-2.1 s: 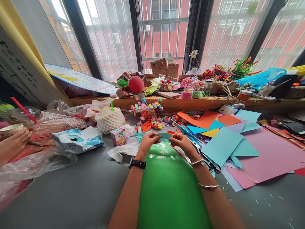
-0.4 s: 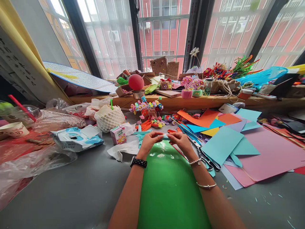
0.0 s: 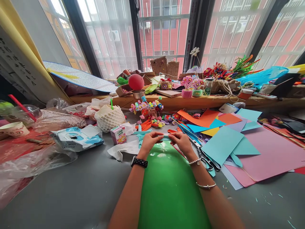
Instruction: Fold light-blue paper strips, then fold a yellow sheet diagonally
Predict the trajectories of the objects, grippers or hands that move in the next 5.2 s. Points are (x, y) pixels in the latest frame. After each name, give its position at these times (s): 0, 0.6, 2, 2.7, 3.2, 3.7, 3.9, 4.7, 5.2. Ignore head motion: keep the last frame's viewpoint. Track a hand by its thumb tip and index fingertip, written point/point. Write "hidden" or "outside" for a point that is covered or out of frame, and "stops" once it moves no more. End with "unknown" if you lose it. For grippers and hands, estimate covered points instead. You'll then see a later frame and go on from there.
right hand: (168, 136)/(168, 137) (168, 137)/(168, 138) (170, 140)/(166, 137) (177, 131)/(176, 130) (168, 138)/(168, 138) (170, 137)/(168, 136) stops

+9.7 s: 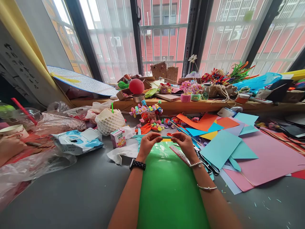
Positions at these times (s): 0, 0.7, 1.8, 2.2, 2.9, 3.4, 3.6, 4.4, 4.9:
light-blue paper strip: (166, 137) (166, 136) (135, 122) (142, 137) stops
metal ruler: (180, 155) (180, 155) (180, 155) (180, 155) (180, 155) (180, 155) (180, 155) (182, 156) (193, 150)
left hand: (162, 138)/(160, 136) (161, 137)/(159, 135) (147, 128)/(143, 125) (168, 146)/(167, 146) (167, 146)/(167, 146) (167, 146)/(167, 147) (166, 146)/(167, 147) (164, 143)/(164, 139) (168, 148)/(164, 140)
right hand: (172, 139)/(172, 136) (174, 137)/(173, 138) (173, 137)/(173, 139) (167, 146)/(167, 148) (183, 142)/(185, 139) (187, 138)/(187, 134) (190, 138)/(191, 135) (175, 140)/(174, 133) (175, 142)/(183, 136)

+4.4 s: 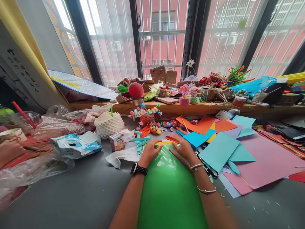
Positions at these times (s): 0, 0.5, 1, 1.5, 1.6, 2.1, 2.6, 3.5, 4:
yellow paper sheet: (165, 144) (165, 144) (165, 144) (165, 144) (165, 144) (165, 144) (157, 141) (151, 143) (158, 136)
plastic pack of green paper: (169, 191) (168, 188) (173, 187) (174, 186) (174, 185) (173, 186) (169, 187) (173, 187) (175, 187)
metal ruler: (181, 159) (192, 154) hidden hidden hidden hidden hidden hidden hidden
left hand: (163, 147)/(163, 142) (167, 152)/(163, 143) (168, 144)/(165, 141) (168, 141)/(165, 140) (168, 140)/(165, 139) (166, 138)/(164, 139) (155, 136)/(153, 138) (168, 141)/(166, 139) (170, 140)/(168, 140)
right hand: (174, 143)/(173, 135) (174, 145)/(182, 139) (178, 144)/(178, 139) (185, 143)/(182, 142) (184, 142)/(182, 141) (170, 142)/(170, 140) (164, 141)/(166, 142) (167, 138)/(167, 140) (166, 128)/(166, 128)

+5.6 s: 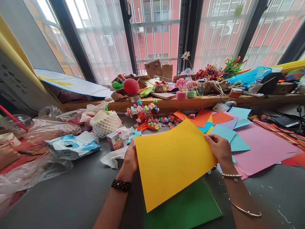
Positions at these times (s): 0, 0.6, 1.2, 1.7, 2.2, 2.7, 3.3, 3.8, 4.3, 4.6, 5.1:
yellow paper sheet: (173, 160) (166, 175) (170, 177) (167, 176) (166, 180) (165, 179) (163, 179) (166, 176) (166, 178) (169, 179) (173, 179)
left hand: (138, 139)/(148, 140) (142, 158)/(135, 148) (158, 192)/(159, 179) (161, 183)/(155, 166) (167, 184)/(159, 167) (166, 186)/(159, 170) (167, 187)/(160, 171) (167, 187)/(163, 169) (169, 185)/(168, 168) stops
right hand: (204, 135)/(204, 138) (189, 149)/(182, 135) (188, 151)/(183, 138) (181, 165)/(170, 156) (173, 170)/(167, 160) (169, 182)/(167, 163) (167, 188)/(166, 165) (167, 187)/(166, 165) (168, 184)/(166, 166) (164, 155)/(163, 145) (163, 146)/(163, 137)

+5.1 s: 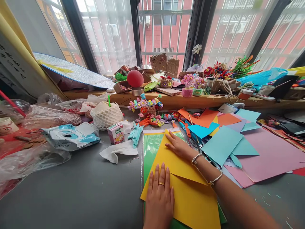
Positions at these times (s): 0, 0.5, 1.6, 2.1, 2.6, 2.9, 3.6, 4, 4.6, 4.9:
yellow paper sheet: (180, 183) (182, 187) (180, 181) (186, 180) (191, 181) (186, 175) (179, 183) (178, 183) (162, 181) (159, 182)
left hand: (171, 186)/(171, 168) (160, 164)/(162, 156) (176, 135)/(174, 131) (184, 132)/(181, 127) (182, 159)/(181, 162) (178, 152)/(179, 156) (174, 156)/(176, 158) (174, 156)/(176, 157) (160, 155)/(164, 156) (155, 156)/(159, 157)
right hand: (166, 144)/(166, 134) (169, 151)/(169, 139) (175, 154)/(178, 136) (186, 151)/(181, 149) (198, 148)/(194, 144) (208, 147)/(202, 143) (208, 163)/(199, 154) (205, 162)/(198, 154) (215, 142)/(205, 139) (213, 145)/(206, 143)

